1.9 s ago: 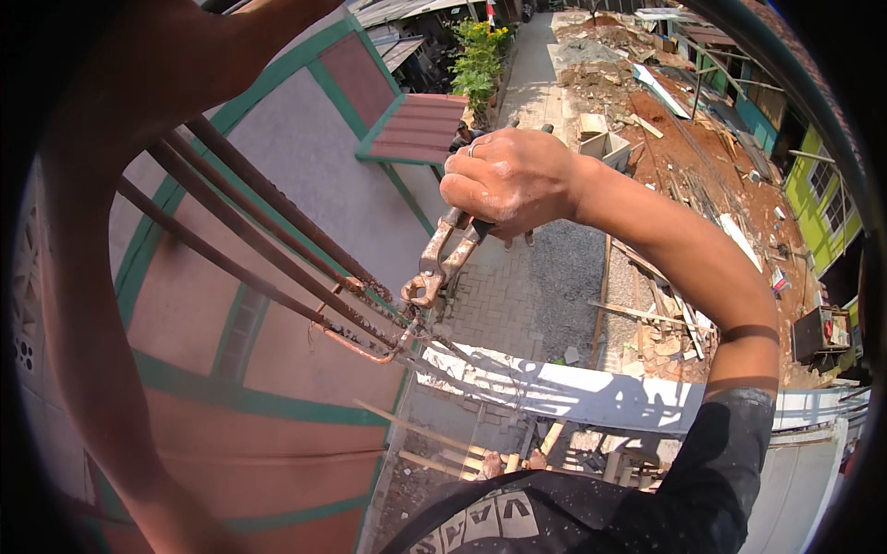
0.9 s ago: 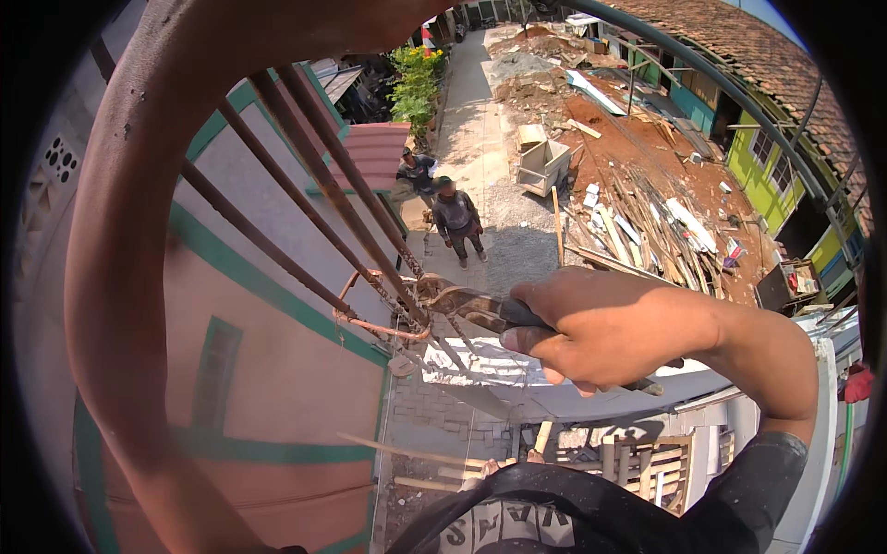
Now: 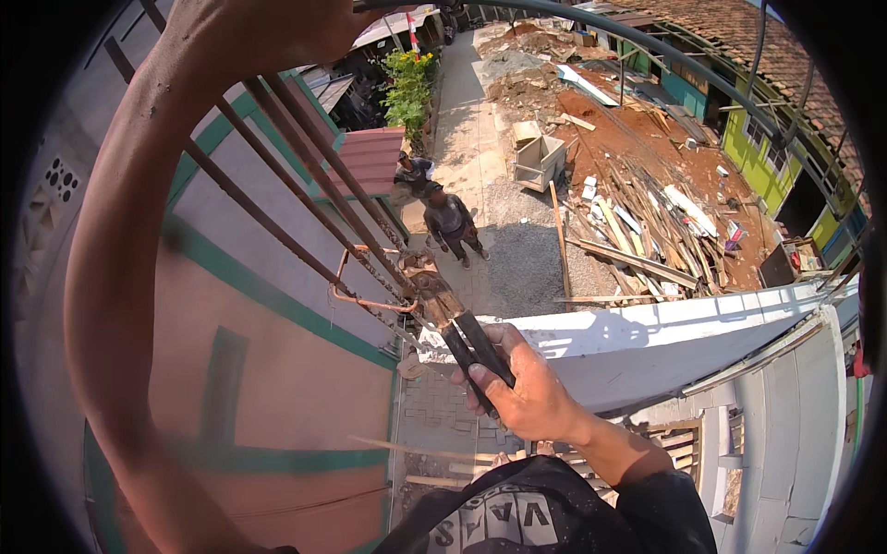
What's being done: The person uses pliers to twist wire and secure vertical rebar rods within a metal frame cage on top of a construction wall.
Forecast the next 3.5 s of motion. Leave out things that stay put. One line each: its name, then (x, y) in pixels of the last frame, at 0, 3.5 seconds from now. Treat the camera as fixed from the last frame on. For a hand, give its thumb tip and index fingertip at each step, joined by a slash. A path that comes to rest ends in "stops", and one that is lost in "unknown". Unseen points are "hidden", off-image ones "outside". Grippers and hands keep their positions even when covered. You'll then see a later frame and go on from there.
rusty rectangular rebar stirrup: (374, 278) (350, 257)
right hand: (479, 377)/(467, 351) (470, 272)/(485, 251)

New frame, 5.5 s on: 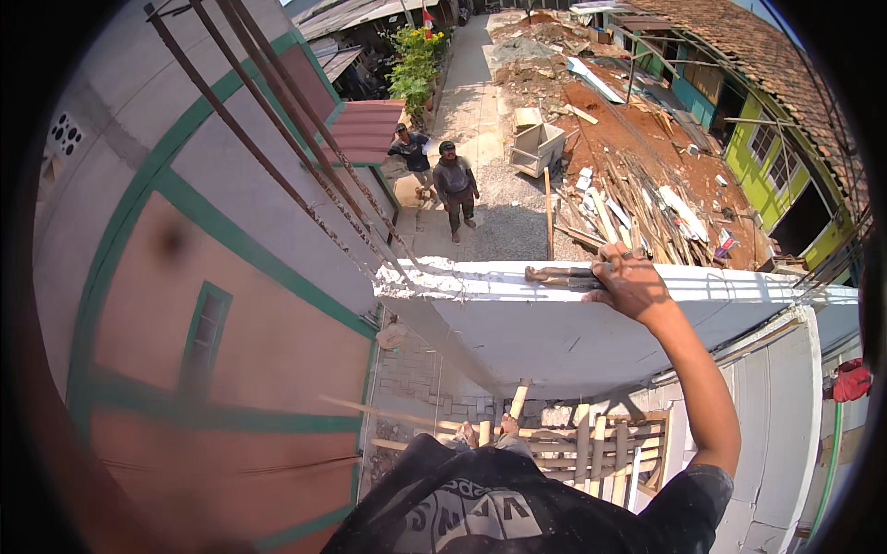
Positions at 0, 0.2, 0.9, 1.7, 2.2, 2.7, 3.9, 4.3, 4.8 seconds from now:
rusty pincer pliers with black handles: (568, 277) (640, 290) stops
rusty rectangular rebar stirrup: (180, 7) (180, 7) hidden hidden hidden (648, 5) (589, 15) (578, 59) (587, 77)
right hand: (590, 298)/(602, 268) (544, 285)/(563, 207) outside unknown

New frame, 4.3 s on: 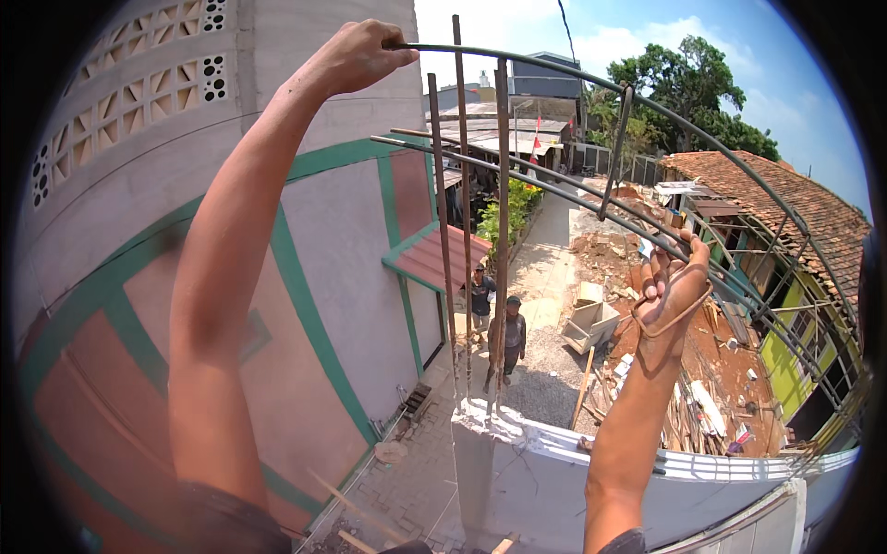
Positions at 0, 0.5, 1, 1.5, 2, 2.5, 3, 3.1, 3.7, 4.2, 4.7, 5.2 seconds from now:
rusty pincer pliers with black handles: (588, 445) (588, 445) (588, 445) (588, 445) (588, 445) (588, 445) (614, 464) (612, 467) (635, 509) (450, 490) (469, 474) (479, 488)
rusty rectangular rebar stirrup: (672, 301) (674, 313) (668, 316) (602, 437) (596, 477) (595, 525) (628, 504) (633, 501) outside outside (483, 532) (473, 542)
long rebar beam cage: (714, 222) (721, 233) (713, 240) (660, 352) (636, 393) (616, 414) (615, 414) (612, 408) (607, 423) (564, 397) stops
left hand: (410, 51)/(395, 54) (424, 61)/(409, 58) (432, 36)/(415, 67) (345, 183)/(318, 178) (393, 263)/(425, 269) (425, 333)/(425, 325) (407, 321)/(416, 314) (415, 323)/(422, 317) (446, 395)/(437, 379) (437, 508)/(472, 484) (396, 411)/(421, 402) (437, 385)/(445, 373)
right hand: (697, 237)/(680, 229) (709, 249)/(685, 243) (705, 247)/(682, 247) (627, 364)/(627, 352) (601, 412)/(601, 401) (611, 465)/(617, 457) (632, 483)/(638, 470) (643, 493)/(643, 484) (628, 537)/(634, 535) (453, 520)/(462, 503) (477, 519)/(485, 498) (476, 519)/(484, 510)

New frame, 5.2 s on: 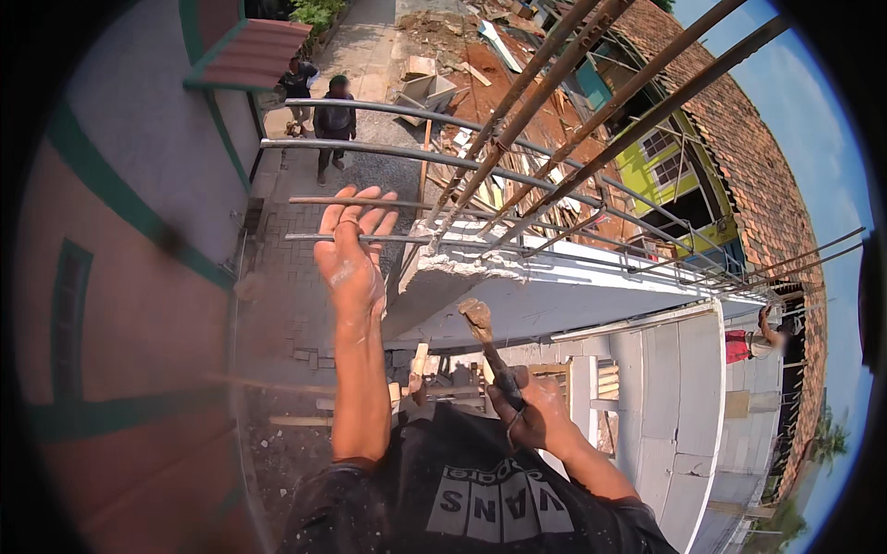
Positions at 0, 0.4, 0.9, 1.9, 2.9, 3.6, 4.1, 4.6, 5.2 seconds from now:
rusty pincer pliers with black handles: (492, 357) (497, 364) (492, 371) (715, 208) hidden hidden hidden hidden hidden
rusty rectangular rebar stirrup: (516, 427) (507, 442) (499, 444) (680, 254) hidden hidden hidden (842, 172) (835, 162)
long rebar beam cage: (610, 222) (591, 208) (603, 221) (707, 207) hidden hidden hidden (812, 110) (806, 120)
left hand: (354, 214)/(354, 189) (359, 219)/(364, 192) (350, 224)/(370, 203) unknown
right hand: (497, 393)/(503, 379) (487, 403)/(495, 390) (482, 406)/(494, 401) (718, 186)/(708, 170) unknown

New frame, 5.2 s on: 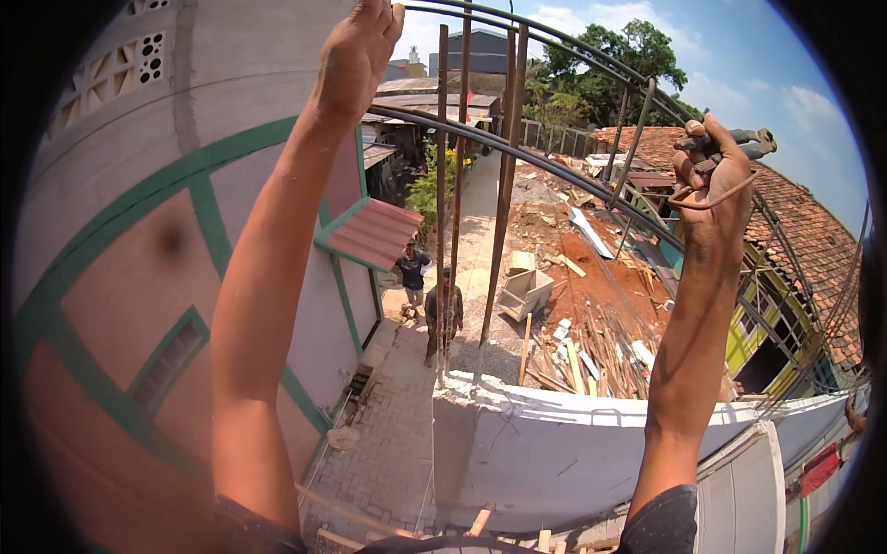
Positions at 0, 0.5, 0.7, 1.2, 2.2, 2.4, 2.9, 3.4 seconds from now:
rusty pincer pliers with black handles: (735, 147) (735, 150) (722, 172) (674, 265) (611, 433) (567, 493) (553, 484) (537, 486)
rusty rectangular rebar stirrup: (712, 191) (717, 203) (711, 240) (655, 344) (571, 482) (547, 495) (506, 515) (485, 508)
long rebar beam cage: (672, 187) (669, 180) (666, 200) (622, 283) (586, 390) (600, 398) (630, 394) (604, 395)
left hand: (360, 13)/(360, 2) (356, 0)/(374, 3) (343, 34)/(366, 14) (327, 212)/(345, 142) (405, 408)/(367, 381) (394, 412)/(395, 391) (415, 376)/(438, 365) (413, 380)/(437, 366)
right hand: (710, 117)/(705, 123) (710, 123)/(710, 133) (709, 149)/(707, 155) (663, 254)/(656, 256) (575, 430)/(583, 424) (539, 491)/(540, 496) (528, 489)/(534, 494) (514, 486)/(525, 490)

